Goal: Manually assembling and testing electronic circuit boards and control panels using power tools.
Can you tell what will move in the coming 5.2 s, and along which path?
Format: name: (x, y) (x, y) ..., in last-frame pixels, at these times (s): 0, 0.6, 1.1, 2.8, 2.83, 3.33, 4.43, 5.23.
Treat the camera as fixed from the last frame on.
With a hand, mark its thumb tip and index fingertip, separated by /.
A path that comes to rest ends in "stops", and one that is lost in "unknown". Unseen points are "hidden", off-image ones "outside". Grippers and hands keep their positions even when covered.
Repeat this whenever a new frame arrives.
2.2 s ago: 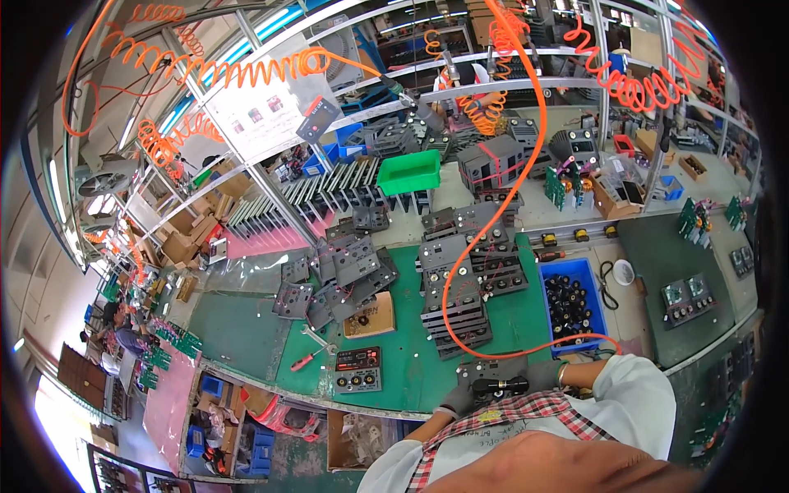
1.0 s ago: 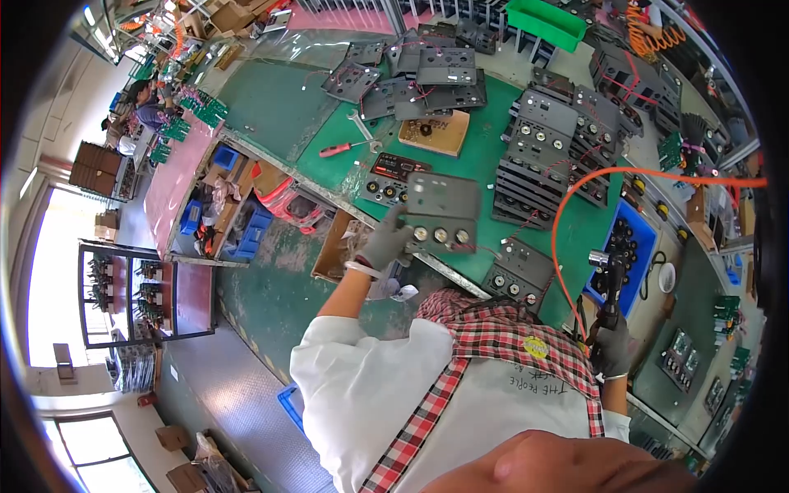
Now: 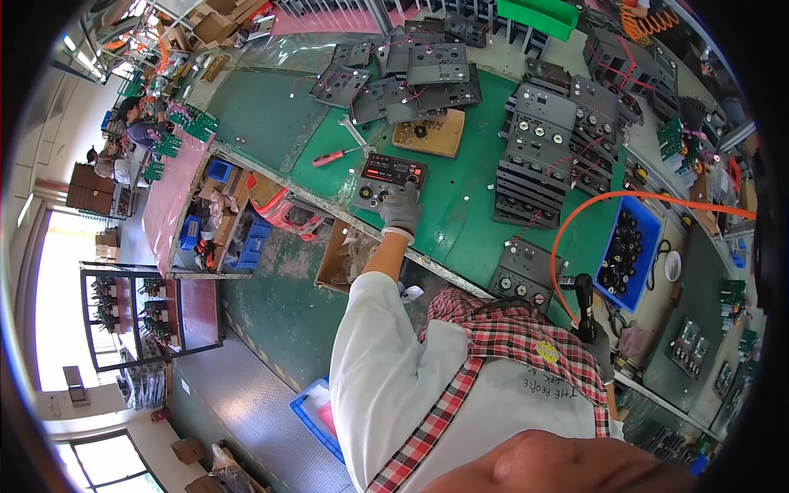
black pneumatic wrench with orange hose: (586, 308) (579, 307) (561, 315) (546, 305) (546, 305) (547, 317) (534, 308) (522, 297)
left hand: (420, 205)/(408, 192) (433, 207)/(419, 196) (501, 262)/(493, 263) (492, 260)/(493, 261) (492, 260)/(493, 261) (501, 256)/(501, 258) stops
right hand: (576, 344)/(587, 323) (573, 342)/(584, 322) (557, 347)/(571, 328) (538, 336)/(554, 328) (538, 336)/(554, 328) (541, 348)/(555, 333) (526, 332)/(540, 323) (522, 330)/(536, 309)

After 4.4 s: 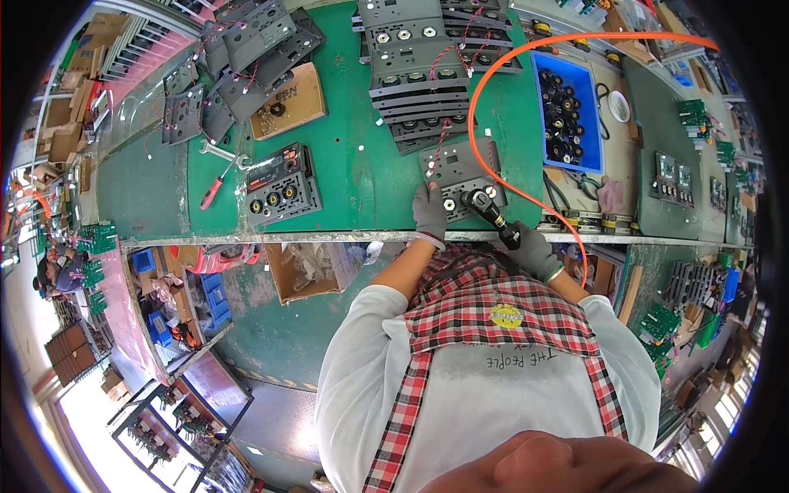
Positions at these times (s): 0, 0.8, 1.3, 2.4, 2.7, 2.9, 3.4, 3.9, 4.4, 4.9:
black pneumatic wrench with orange hose: (494, 218) (476, 214) (479, 216) (530, 206) (542, 209) (539, 218) (533, 217) (450, 206) (463, 205) (462, 205)
gray three-socket control panel: (462, 180) (458, 174) (461, 179) (261, 196) (266, 188) stops
gray three-socket control panel: (415, 64) (415, 64) (415, 64) (415, 64) (415, 64) (414, 68) (383, 112) (389, 197) (398, 200) (399, 198)
left hand: (433, 182)/(432, 184) (430, 180)/(432, 182) (433, 183)/(433, 184) (296, 167)/(277, 172) (335, 110)/(319, 116) (372, 75)/(360, 82) (353, 150)/(350, 122) (366, 218)/(366, 211) (371, 212)/(378, 210) (374, 215)/(381, 207)
right hand: (500, 247)/(510, 230) (494, 249)/(497, 219) (496, 249)/(500, 220) (539, 243)/(541, 229) (543, 249)/(546, 232) (539, 256)/(544, 231) (537, 257)/(543, 233) (478, 239)/(477, 207) (484, 239)/(484, 212) (481, 238)/(483, 213)

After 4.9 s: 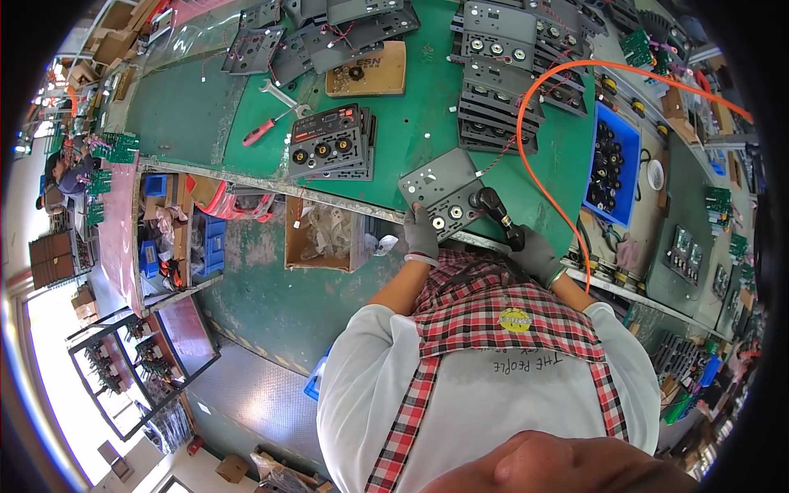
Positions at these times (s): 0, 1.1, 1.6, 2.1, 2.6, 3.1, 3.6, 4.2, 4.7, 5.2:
black pneumatic wrench with orange hose: (501, 218) (481, 225) (479, 230) (474, 225) (479, 221) (557, 207) (577, 239) (588, 273) (560, 271) (552, 254)
gray three-socket control panel: (445, 194) (446, 192) (444, 200) (456, 172) (461, 160) (298, 112) (313, 138) (318, 134) stops
gray three-socket control panel: (498, 86) (498, 86) (498, 86) (498, 86) (498, 86) (498, 86) (498, 86) (515, 102) (525, 202) (518, 204)
left hand: (416, 202)/(423, 198) (416, 201)/(425, 198) (411, 202)/(421, 200) (415, 176)/(426, 174) (423, 166)/(433, 168) (312, 125)/(293, 109) (386, 107)/(366, 102) (475, 104)/(476, 91) (489, 213)/(498, 196) (492, 192)/(488, 192)
right hand: (510, 253)/(517, 232) (502, 255)/(508, 230) (501, 259)/(503, 233) (500, 261)/(502, 229) (496, 259)/(499, 225) (556, 253)/(561, 230) (568, 276)/(576, 262) (571, 305)/(580, 293) (550, 304)/(561, 289) (547, 293)/(555, 273)

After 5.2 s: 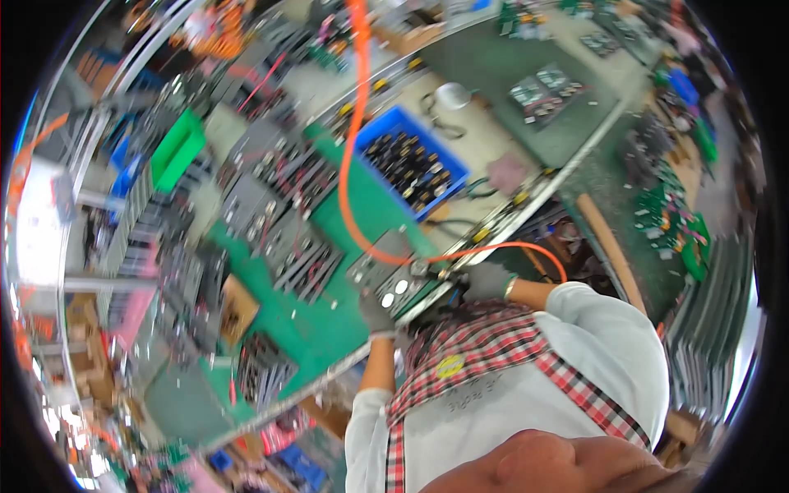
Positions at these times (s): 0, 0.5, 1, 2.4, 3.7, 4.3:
black pneumatic wrench with orange hose: (441, 274) (440, 268) (434, 281) (427, 283) (468, 240) (473, 230)
gray three-socket control panel: (392, 271) (392, 267) (401, 266) (401, 263) (303, 344) (303, 344)
left hand: (369, 288)/(373, 286) (371, 284)/(373, 282) (377, 294)/(372, 287) (381, 274)/(383, 273) (441, 321)/(453, 314) (423, 409)/(422, 396)
right hand: (468, 301)/(465, 277) (466, 294)/(464, 273) (460, 300)/(452, 278) (455, 300)/(446, 277) (489, 270)/(484, 253) (495, 263)/(488, 250)

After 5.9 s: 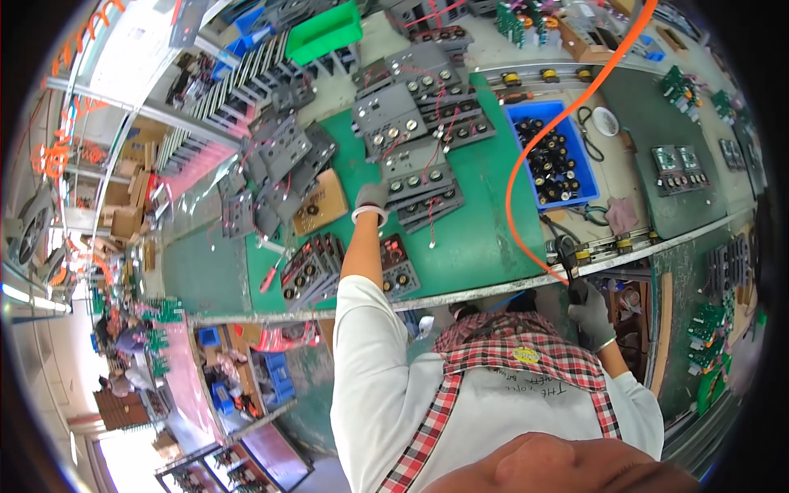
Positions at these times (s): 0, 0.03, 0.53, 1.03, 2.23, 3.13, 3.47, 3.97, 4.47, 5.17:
black pneumatic wrench with orange hose: (571, 267) (573, 270) (585, 272) (535, 264) (520, 269) (516, 269) (509, 273) (510, 271) (524, 272) (562, 256)
gray three-socket control panel: (414, 169) (415, 169) (450, 189) (486, 245) (487, 240) (489, 240) (489, 236) (485, 238) (489, 261) (380, 276)
left hand: (380, 182)/(378, 186) (380, 183)/(378, 184) (429, 228)/(433, 213) (468, 259)/(469, 252) (460, 246)/(464, 246) (459, 243)/(464, 244) (467, 241)/(470, 243) (467, 240)/(469, 245) (466, 264)/(465, 264) (414, 266)/(394, 257)
right hand: (572, 306)/(578, 286) (573, 308)/(579, 287) (583, 309)/(589, 292) (548, 296)/(549, 274) (536, 298)/(537, 274) (531, 297)/(533, 275) (526, 300)/(528, 276) (524, 301)/(525, 278) (540, 303)/(535, 280) (567, 293)/(565, 280)

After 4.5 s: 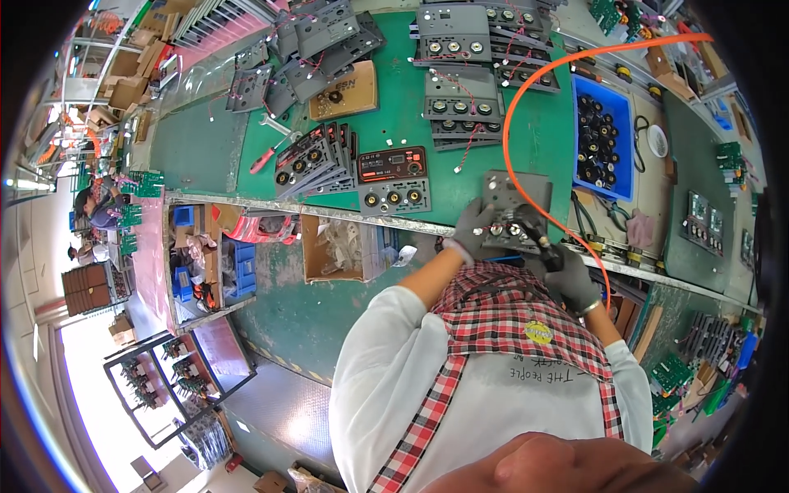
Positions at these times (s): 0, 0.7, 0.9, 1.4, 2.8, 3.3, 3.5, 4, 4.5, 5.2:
black pneumatic wrench with orange hose: (539, 238) (579, 239) (589, 243) (590, 270) (547, 230) (549, 230) (548, 228) (534, 232) (535, 228) (522, 229)
gray three-socket control panel: (515, 212) (392, 183) stops
gray three-socket control panel: (461, 94) (461, 94) (461, 94) (451, 96) (504, 192) (508, 192) (510, 191) (512, 191) stops
left hand: (482, 207)/(479, 207) (428, 189)/(409, 173) (431, 180)/(411, 166) (417, 102)/(413, 106) (477, 191)/(480, 193) (480, 187)/(478, 189) (482, 186)/(482, 188) (484, 188)/(484, 192) (482, 187)/(484, 190) (488, 191)/(486, 187)
right hand: (545, 276)/(546, 250) (572, 277)/(572, 263) (578, 279)/(580, 269) (576, 305)/(582, 296) (546, 267)/(556, 245) (546, 268)/(557, 247) (547, 265)/(556, 246) (541, 267)/(550, 247) (541, 264)/(547, 245) (529, 260)/(541, 243)

